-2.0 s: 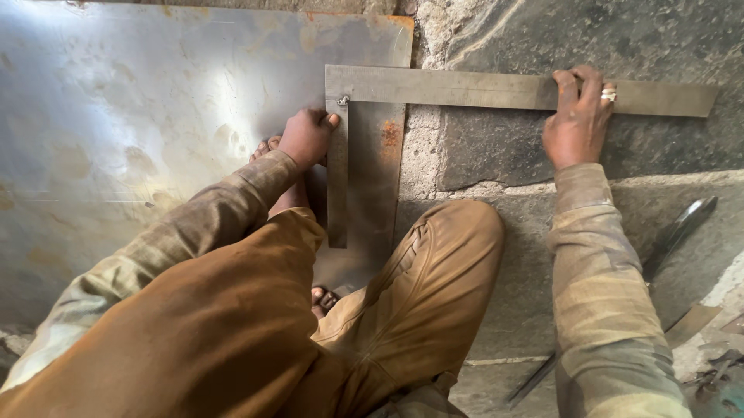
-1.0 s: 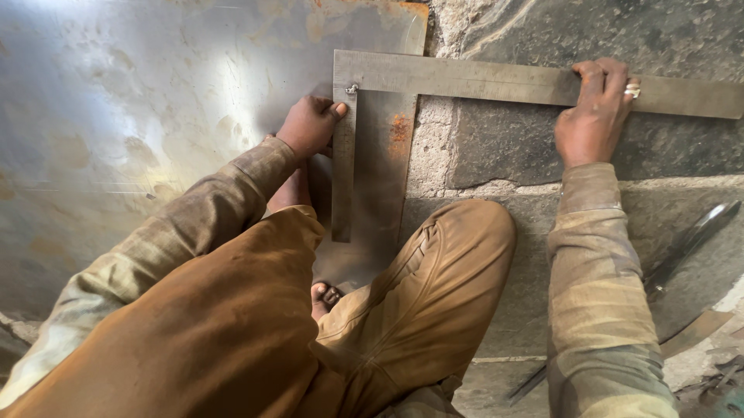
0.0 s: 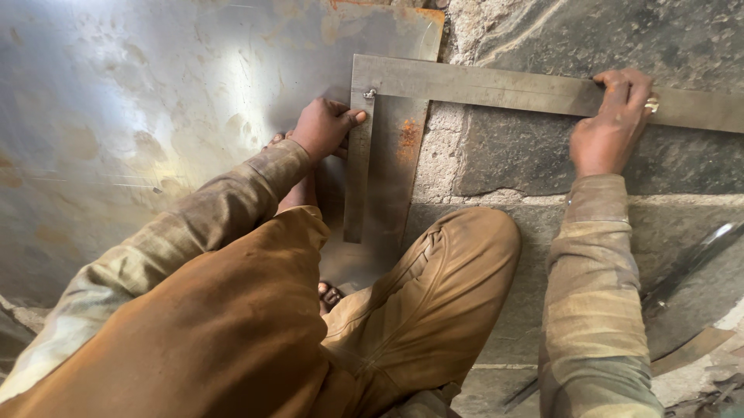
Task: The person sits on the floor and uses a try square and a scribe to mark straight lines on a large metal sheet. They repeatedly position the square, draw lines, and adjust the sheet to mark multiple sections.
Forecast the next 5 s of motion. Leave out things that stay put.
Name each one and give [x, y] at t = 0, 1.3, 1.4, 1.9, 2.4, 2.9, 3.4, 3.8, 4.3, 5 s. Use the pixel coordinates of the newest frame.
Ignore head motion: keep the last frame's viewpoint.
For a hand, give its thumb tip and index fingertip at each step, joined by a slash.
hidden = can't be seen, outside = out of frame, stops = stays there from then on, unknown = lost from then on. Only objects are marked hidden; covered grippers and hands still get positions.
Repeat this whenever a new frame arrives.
steel L-shaped try square: [494, 88] [486, 86] [458, 82] [528, 94] [513, 86] [532, 93] [535, 93] [535, 92] [511, 90] [497, 90]
small dark metal scribe: hidden [514, 103] [479, 101] outside [483, 100] [444, 51] [441, 55] [437, 55] [401, 42] [362, 47]
right hand: [603, 120]/[598, 92] [505, 113]/[507, 91] [469, 105]/[472, 86] [431, 4]/outside [474, 102]/[482, 99] [441, 56]/[447, 50] [440, 60]/[445, 52] [439, 61]/[443, 51] [407, 47]/[407, 34] [366, 49]/[366, 37]

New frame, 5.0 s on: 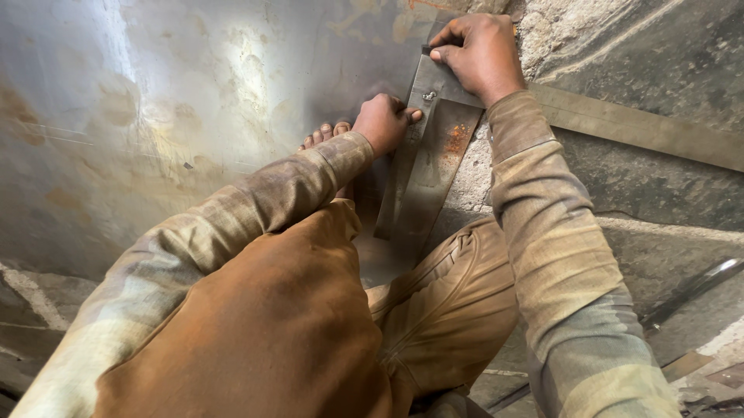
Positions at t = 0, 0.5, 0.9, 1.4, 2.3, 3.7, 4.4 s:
steel L-shaped try square: [552, 108] [563, 108] [558, 107] [556, 107] [258, 40] [15, 127] outside
small dark metal scribe: [429, 49] [430, 46] [429, 45] [428, 48] [539, 258] hidden hidden
left hand: [418, 110]/[404, 117] [418, 110]/[405, 116] [420, 110]/[405, 116] [420, 110]/[404, 118] [104, 83]/[33, 5] outside outside
right hand: [432, 51]/[434, 40] [452, 29]/[458, 23] [434, 50]/[436, 39] [433, 47]/[437, 42] [552, 267]/[547, 255] [161, 175]/[145, 138] [111, 158]/[91, 129]

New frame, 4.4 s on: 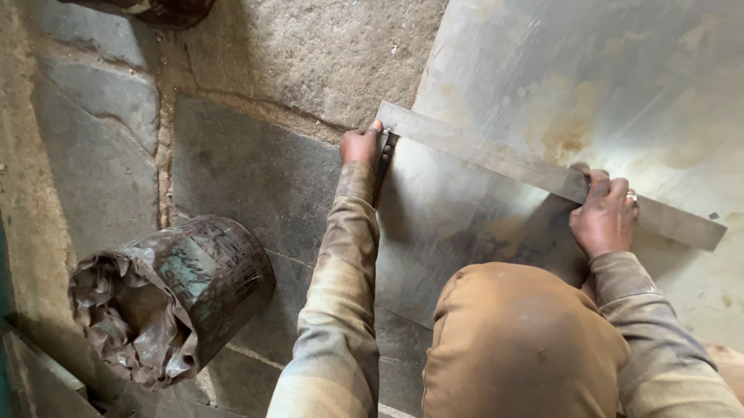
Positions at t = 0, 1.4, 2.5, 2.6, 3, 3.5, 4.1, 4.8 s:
steel L-shaped try square: [494, 157] [525, 166] [544, 175] [575, 185] [500, 163] [516, 163] [518, 162] [580, 184]
small dark metal scribe: hidden [419, 107] [427, 111] [426, 110] [537, 147] hidden hidden [499, 122]
left hand: [378, 121]/[383, 133] [380, 122]/[384, 135] [380, 122]/[384, 135] [380, 122]/[384, 135] [401, 133]/[402, 142] [418, 134]/[424, 142] stops
right hand: [581, 206]/[593, 175] [423, 112]/[423, 105] [431, 116]/[429, 110] [439, 104]/[431, 102] [529, 159]/[544, 132] [590, 204]/[581, 168] [589, 202]/[580, 167] [499, 127]/[497, 119]

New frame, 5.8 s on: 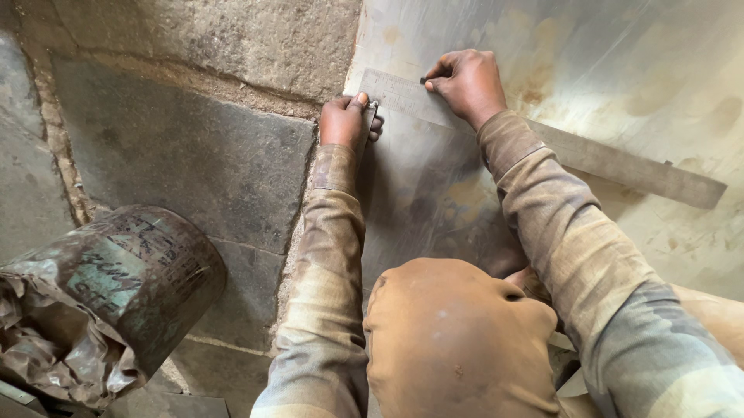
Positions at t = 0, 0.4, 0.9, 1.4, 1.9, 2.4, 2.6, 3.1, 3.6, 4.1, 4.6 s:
steel L-shaped try square: [546, 140] [493, 123] [531, 141] [533, 138] [546, 139] [507, 135] [538, 139] [525, 137] [546, 142] [525, 137] [526, 138]
small dark metal scribe: [425, 80] [508, 7] hidden hidden hidden hidden hidden hidden hidden [652, 151] [652, 152]
left hand: [362, 92]/[372, 103] [361, 93]/[369, 101] [418, 111]/[422, 117] [417, 109]/[419, 113] [417, 106]/[417, 112] [391, 105]/[389, 108] [395, 106]/[396, 111] [410, 107]/[415, 115] stops
right hand: [429, 84]/[430, 77] [512, 25]/[516, 23] [582, 174]/[585, 136] [586, 172]/[586, 134] [699, 135]/[702, 92] outside [734, 222]/outside outside [683, 204]/[694, 168] [660, 159]/[663, 145] [657, 158]/[658, 146]

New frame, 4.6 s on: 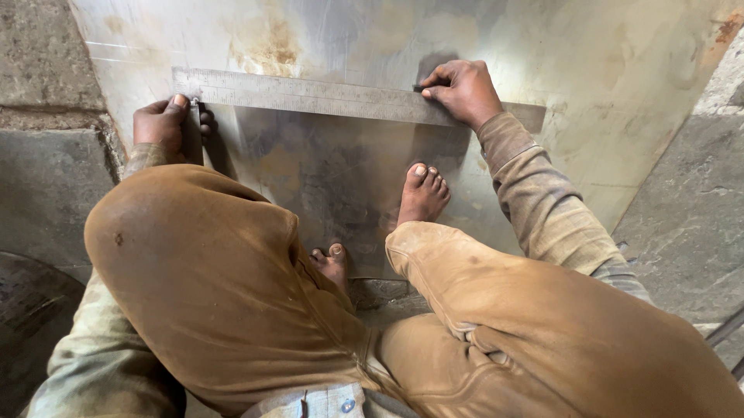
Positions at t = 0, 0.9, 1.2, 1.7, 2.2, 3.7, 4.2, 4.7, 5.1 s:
steel L-shaped try square: [325, 99] [322, 98] [321, 97] [320, 96] [323, 98] [306, 83] [421, 107] [507, 127] [521, 129]
small dark metal scribe: [421, 87] [429, 88] [430, 88] [434, 89] [438, 89] hidden hidden hidden hidden
left hand: [180, 94]/[193, 99] [180, 95]/[194, 99] [181, 95]/[193, 99] [179, 96]/[194, 101] [180, 94]/[196, 99] [193, 96]/[194, 98] [320, 141]/[318, 139] [363, 131]/[349, 125] [544, 147]/[563, 122]
right hand: [426, 92]/[424, 81] [437, 92]/[435, 81] [437, 92]/[436, 81] [454, 50]/[456, 53] [446, 94]/[446, 83] [645, 245]/[645, 238] [643, 185]/[645, 180] [682, 160]/[701, 129] [691, 158]/[703, 128]

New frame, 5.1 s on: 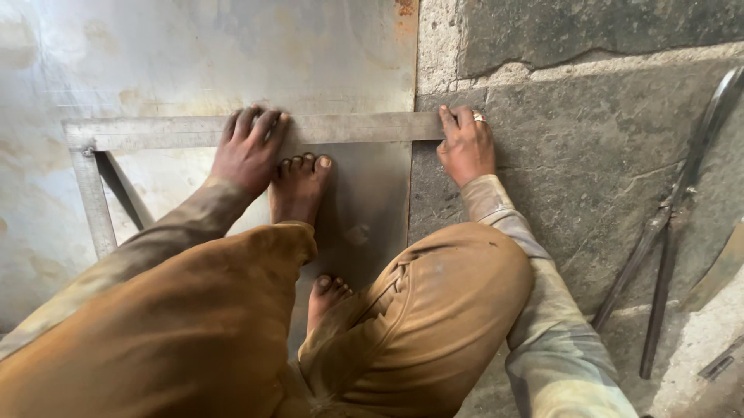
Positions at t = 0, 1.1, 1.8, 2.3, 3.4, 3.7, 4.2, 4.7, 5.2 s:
steel L-shaped try square: [209, 131] [223, 128] [219, 129] [220, 128] [215, 128] [214, 125] [224, 126] [468, 51] [460, 125]
left hand: [264, 148]/[273, 119] [283, 136]/[289, 106] [283, 144]/[278, 129] [281, 143]/[278, 128] [284, 142]/[279, 132] [283, 139]/[280, 129] [303, 132]/[315, 109] [352, 114]/[345, 109] [349, 133]/[348, 140]
right hand: [448, 140]/[442, 107] [454, 140]/[449, 110] [414, 107]/[413, 99] [414, 108]/[414, 101] [404, 107]/[404, 100] [410, 92]/[410, 91] [383, 130]/[360, 105] [639, 92]/[639, 64] [546, 134]/[534, 114]

